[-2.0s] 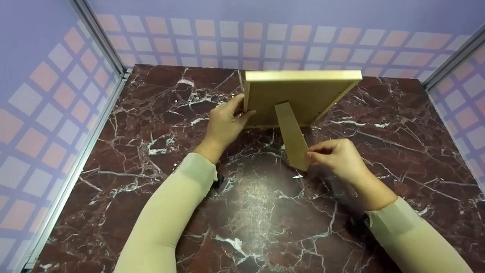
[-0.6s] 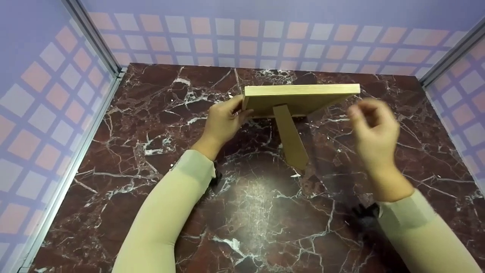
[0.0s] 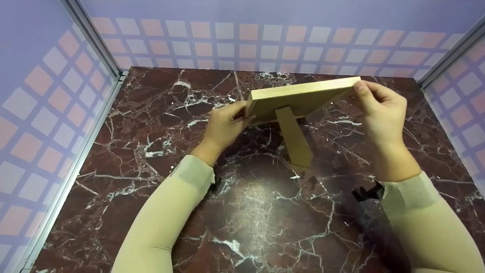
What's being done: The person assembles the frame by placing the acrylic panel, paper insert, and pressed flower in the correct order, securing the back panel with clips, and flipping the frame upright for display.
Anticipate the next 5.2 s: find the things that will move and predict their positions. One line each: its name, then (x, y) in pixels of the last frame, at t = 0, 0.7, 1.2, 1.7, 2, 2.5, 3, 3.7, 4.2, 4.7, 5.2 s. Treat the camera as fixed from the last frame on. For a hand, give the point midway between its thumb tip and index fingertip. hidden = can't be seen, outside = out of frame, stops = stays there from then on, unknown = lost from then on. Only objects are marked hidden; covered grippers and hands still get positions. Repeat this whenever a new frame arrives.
wooden picture frame with pressed flowers: (297, 101) (300, 102) (299, 99) (303, 105) (307, 106) (311, 107) (314, 109) (322, 110) (323, 109) (320, 109) (319, 111)
left hand: (252, 109) (253, 115) (255, 116) (255, 120) (255, 126) (259, 135) (265, 139) (278, 144) (291, 144) (295, 144) (287, 125)
right hand: (352, 80) (354, 77) (352, 70) (357, 79) (358, 77) (356, 74) (347, 89) (327, 115) (337, 111) (342, 112) (356, 107)

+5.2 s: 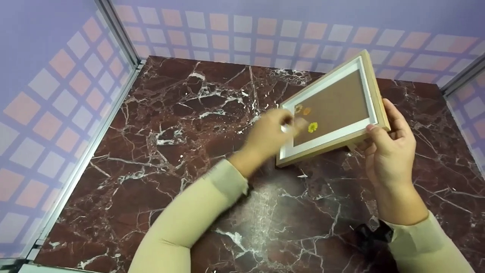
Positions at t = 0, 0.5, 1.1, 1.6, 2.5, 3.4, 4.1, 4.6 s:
wooden picture frame with pressed flowers: (332, 111) (322, 113) (315, 116) (311, 106) (307, 95) (304, 93) (300, 96) (300, 94)
left hand: (298, 123) (265, 99) (264, 116) (261, 121) (260, 113) stops
right hand: (371, 109) (370, 99) (365, 89) (347, 92) (331, 95) (328, 90) stops

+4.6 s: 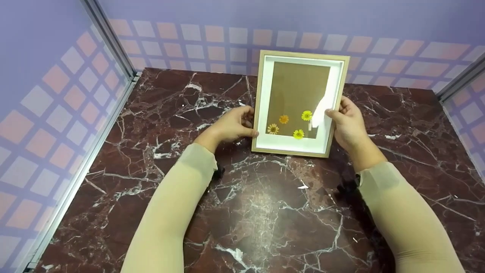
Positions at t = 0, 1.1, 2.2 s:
left hand: (256, 124) (274, 100) (259, 104)

